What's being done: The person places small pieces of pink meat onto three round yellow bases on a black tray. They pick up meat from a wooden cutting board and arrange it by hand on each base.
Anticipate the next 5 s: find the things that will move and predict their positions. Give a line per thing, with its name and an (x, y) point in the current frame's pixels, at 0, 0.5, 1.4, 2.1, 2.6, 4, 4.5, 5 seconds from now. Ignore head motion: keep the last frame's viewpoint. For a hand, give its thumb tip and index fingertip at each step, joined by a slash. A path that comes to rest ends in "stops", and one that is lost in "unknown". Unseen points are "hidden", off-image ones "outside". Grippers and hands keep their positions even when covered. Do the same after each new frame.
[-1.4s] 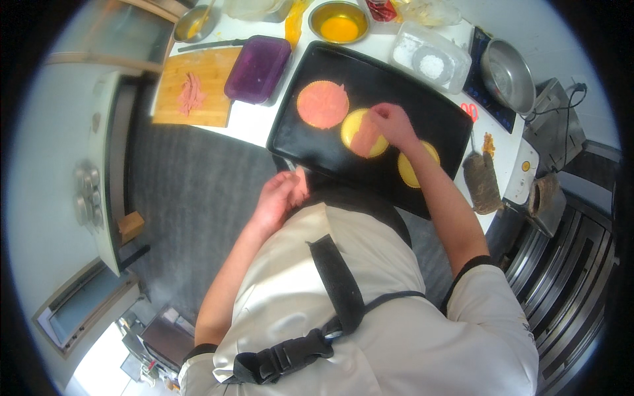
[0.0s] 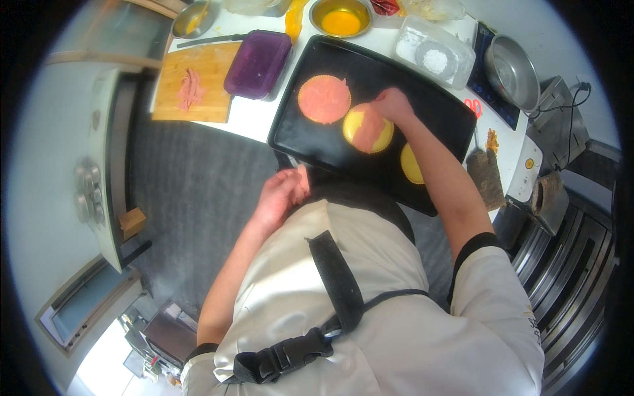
right hand: (373, 105)/(376, 103) (377, 108)/(381, 108) (386, 130)/(388, 132) (384, 107)/(389, 110) (385, 110)/(385, 110) (391, 119)/(397, 126) (387, 122)/(395, 125) (386, 121)/(397, 122)

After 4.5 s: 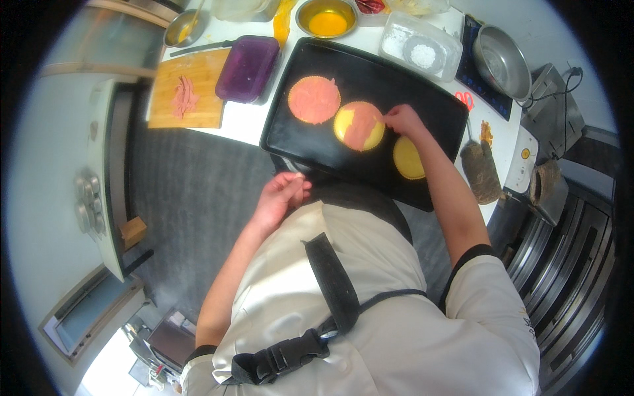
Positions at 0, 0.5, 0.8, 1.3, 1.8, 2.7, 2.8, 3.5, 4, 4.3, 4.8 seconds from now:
handful of pink ham pieces: (296, 186) (295, 187) (296, 186) (302, 179) (322, 170) (363, 168) (362, 166) (353, 161) stops
small pink ham piece: hidden hidden hidden hidden hidden (369, 152) (367, 152) (375, 145) (378, 135) stops
left hand: (300, 177)/(302, 179) (298, 177)/(301, 178) (296, 177)/(302, 175) (283, 163)/(308, 161) (317, 155)/(327, 154) (368, 164)/(368, 173) (367, 160)/(367, 169) (355, 151)/(355, 159) (349, 150)/(350, 159) stops
right hand: (379, 120)/(387, 123) (377, 119)/(389, 119) (380, 117)/(391, 117) (311, 165)/(307, 156) (330, 153)/(328, 152) (373, 157)/(374, 153) (371, 161)/(372, 157) (375, 144)/(375, 150) (377, 138)/(381, 143) (377, 134)/(380, 139) (377, 137)/(380, 147)

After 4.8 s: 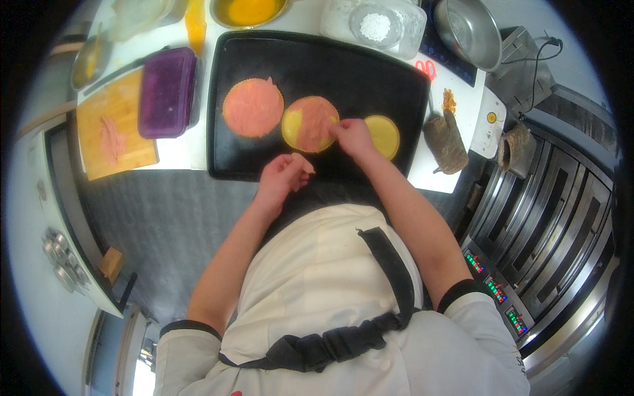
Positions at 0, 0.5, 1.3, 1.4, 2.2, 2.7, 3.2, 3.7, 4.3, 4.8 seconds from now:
handful of pink ham pieces: (304, 165) (305, 170) (321, 160) (323, 159) (318, 149) (319, 148) (315, 155) (315, 160) (313, 161) (305, 156)
small pink ham scrap: hidden hidden (328, 155) (331, 153) (331, 127) stops
narrow pink ham strip: hidden hidden hidden hidden hidden hidden hidden hidden (319, 157) (332, 143)
left hand: (301, 157)/(304, 164) (303, 162)/(305, 169) (325, 153)/(325, 157) (326, 152)/(327, 154) (330, 149)/(326, 133) (330, 150)/(328, 137) (325, 160)/(324, 155) (304, 143)/(321, 143) (302, 136)/(331, 139) (299, 150)/(306, 144)
right hand: (328, 126)/(334, 135) (330, 125)/(334, 129) (327, 160)/(326, 162) (333, 157)/(333, 160) (335, 128)/(338, 127) (335, 127)/(342, 129) (339, 121)/(340, 116) (330, 155)/(326, 144) (323, 157)/(323, 146) (345, 141)/(343, 139)

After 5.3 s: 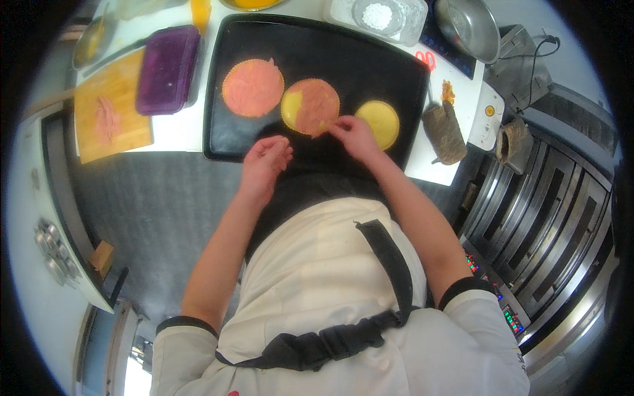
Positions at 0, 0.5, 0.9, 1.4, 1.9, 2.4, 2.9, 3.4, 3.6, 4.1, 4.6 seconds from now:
handful of pink ham pieces: (281, 148) (291, 150) (295, 147) (298, 149) (303, 151) (302, 146) (314, 154) (290, 165) (290, 165) (293, 158) (295, 149)
tiny pink ham scrap: hidden hidden hidden hidden hidden hidden (330, 143) (331, 123) (330, 120) (332, 119) hidden
left hand: (281, 142)/(282, 138) (292, 145)/(291, 144) (293, 142)/(295, 139) (276, 123)/(309, 127) (274, 121)/(320, 124) (269, 115)/(313, 106) (308, 137)/(323, 134) (281, 149)/(297, 146) (281, 149)/(298, 147) (276, 133)/(304, 135) (274, 117)/(316, 125)
right hand: (328, 128)/(331, 127) (333, 123)/(339, 121) (339, 119)/(345, 117) (318, 131)/(319, 124) (311, 137)/(312, 125) (325, 155)/(321, 139) (338, 141)/(336, 141) (328, 122)/(332, 122) (331, 120)/(336, 119) (350, 129)/(358, 129) (313, 139)/(314, 131)

